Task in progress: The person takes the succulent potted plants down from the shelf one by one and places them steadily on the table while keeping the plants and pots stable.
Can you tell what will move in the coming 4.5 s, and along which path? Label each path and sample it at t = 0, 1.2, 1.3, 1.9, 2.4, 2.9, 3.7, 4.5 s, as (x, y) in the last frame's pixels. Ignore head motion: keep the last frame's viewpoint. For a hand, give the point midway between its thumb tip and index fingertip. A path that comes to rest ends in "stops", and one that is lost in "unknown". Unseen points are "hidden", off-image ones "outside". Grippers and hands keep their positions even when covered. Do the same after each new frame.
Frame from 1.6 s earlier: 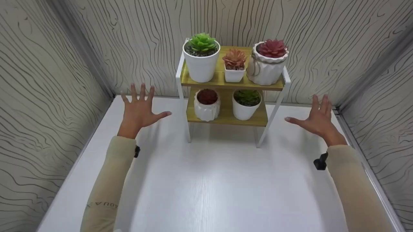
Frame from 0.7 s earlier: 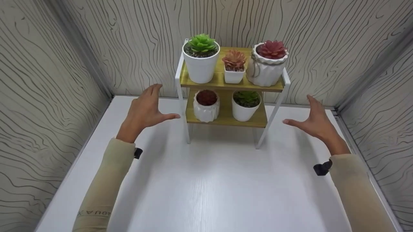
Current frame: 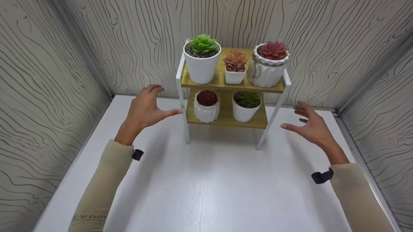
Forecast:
left hand: (177, 105) (185, 76) (186, 74) (194, 61) (205, 61) (208, 59) stops
right hand: (295, 119) (281, 119) (281, 119) (278, 118) (279, 117) stops

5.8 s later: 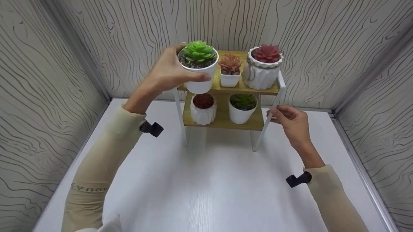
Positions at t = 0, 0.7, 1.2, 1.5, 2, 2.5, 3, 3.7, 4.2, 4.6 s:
bright green succulent in round white pot: (198, 68) (195, 76) (192, 82) (190, 87) (190, 97) (189, 108) (189, 116) (176, 123) (166, 125) (159, 125)
left hand: (206, 69) (204, 78) (202, 85) (200, 91) (199, 102) (200, 113) (198, 121) (185, 128) (175, 131) (168, 130)

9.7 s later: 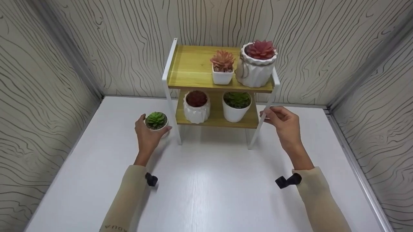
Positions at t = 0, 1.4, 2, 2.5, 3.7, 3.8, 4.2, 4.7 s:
left hand: (162, 126) (160, 119) (164, 118) (168, 116) (183, 109) (184, 108) (191, 105) (201, 100)

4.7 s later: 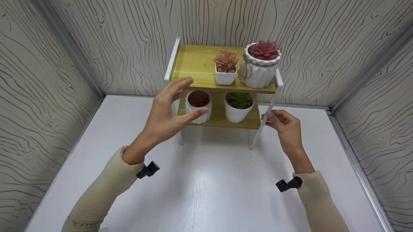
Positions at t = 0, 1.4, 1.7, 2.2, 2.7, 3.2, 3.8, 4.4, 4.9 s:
left hand: (204, 101) (214, 82) (217, 79) (221, 77) (227, 80) (229, 81) stops

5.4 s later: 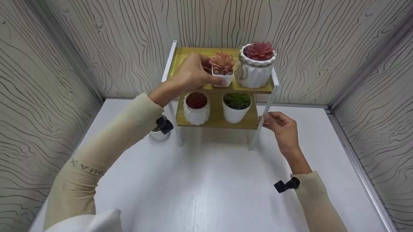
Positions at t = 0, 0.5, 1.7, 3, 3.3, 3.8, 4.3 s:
pink succulent in small square white pot: (222, 70) (220, 72) (211, 89) (192, 108) (188, 112) (182, 117) (175, 121)
left hand: (226, 84) (225, 86) (218, 102) (200, 120) (196, 124) (191, 128) (183, 129)

